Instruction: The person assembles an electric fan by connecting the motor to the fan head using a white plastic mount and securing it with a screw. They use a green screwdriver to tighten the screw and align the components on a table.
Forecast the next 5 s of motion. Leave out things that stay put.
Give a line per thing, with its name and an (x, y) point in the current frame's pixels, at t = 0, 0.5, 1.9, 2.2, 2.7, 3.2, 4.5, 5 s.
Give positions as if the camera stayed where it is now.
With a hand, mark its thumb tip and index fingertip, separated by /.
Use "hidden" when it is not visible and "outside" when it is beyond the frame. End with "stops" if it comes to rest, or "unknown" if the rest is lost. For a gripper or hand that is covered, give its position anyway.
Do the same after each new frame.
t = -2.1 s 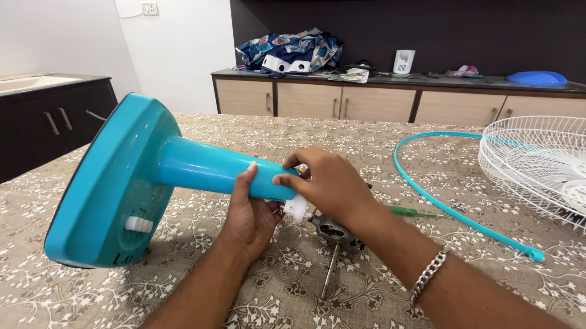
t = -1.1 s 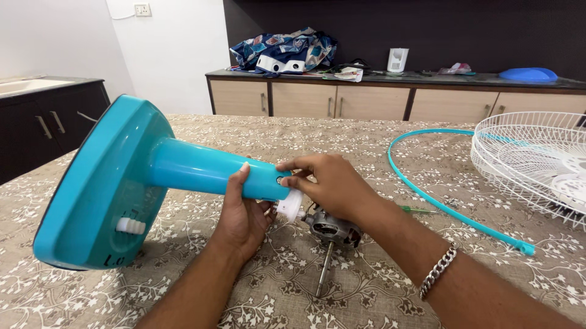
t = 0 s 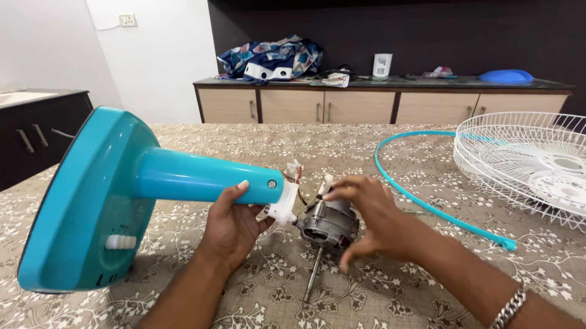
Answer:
teal fan base with neck: (133, 185) (137, 175) (134, 155) (135, 176) (142, 191) (152, 185) stops
metal fan motor: (328, 225) (327, 226) (349, 214) (342, 205) (335, 207) (333, 208) (327, 251) (327, 251)
green screwdriver: (410, 212) (410, 212) (410, 212) (410, 212) (410, 212) (410, 212) (410, 212) (385, 213)
left hand: (243, 183)/(259, 178) (229, 173)/(252, 180) (249, 192)/(238, 174) (225, 180)/(234, 175) (244, 182)/(250, 179) (248, 184)/(253, 184) (252, 186)/(253, 187) (250, 183)/(257, 186)
right hand: (339, 271)/(329, 195) (330, 265)/(306, 210) (361, 188)/(341, 177) (362, 169)/(335, 170) (364, 172)/(319, 192) (338, 195)/(328, 191) (367, 199)/(374, 188) (386, 221)/(384, 212)

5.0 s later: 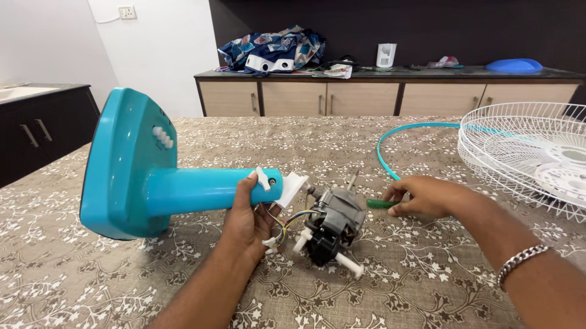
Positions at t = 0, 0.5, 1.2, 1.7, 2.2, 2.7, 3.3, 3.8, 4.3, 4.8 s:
teal fan base with neck: (158, 179) (161, 179) (159, 178) (188, 161) (182, 162) (182, 160) (180, 161) (178, 161) (170, 155) (172, 156)
green screwdriver: (388, 205) (409, 115) (300, 163) (285, 173) (278, 168) (269, 175) (269, 176) (263, 182) (273, 181) (254, 189)
left hand: (253, 175)/(260, 178) (251, 175)/(263, 177) (251, 174)/(256, 178) (250, 177)/(254, 185) (250, 180)/(252, 187) (250, 181)/(252, 186) (251, 181)/(250, 186) (249, 180)/(251, 185) stops
right hand: (391, 213)/(389, 204) (398, 119)/(398, 124) (291, 167)/(303, 156) (288, 165)/(282, 130) (279, 158)/(273, 133) (278, 154)/(266, 132) (274, 151)/(266, 120) (270, 166)/(261, 136) (274, 180)/(268, 140) (276, 170)/(263, 145)

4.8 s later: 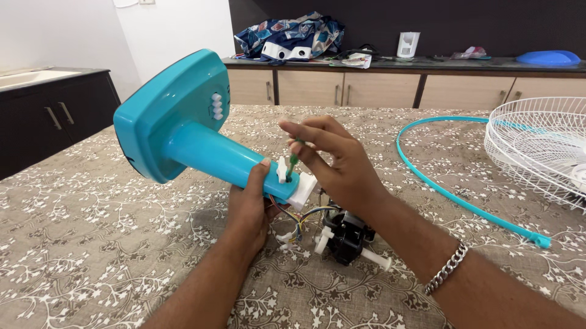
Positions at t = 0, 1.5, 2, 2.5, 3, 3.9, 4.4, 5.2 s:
green screwdriver: (294, 158) (302, 149) (295, 157) (298, 148) (297, 152) (300, 150) (294, 153) (298, 147)
right hand: (296, 153)/(283, 126) (294, 153)/(299, 128) (302, 157)/(286, 134) (295, 145)/(294, 123) (305, 155)/(290, 127) (298, 151)/(289, 119) (298, 147)/(288, 130) (302, 154)/(292, 112)

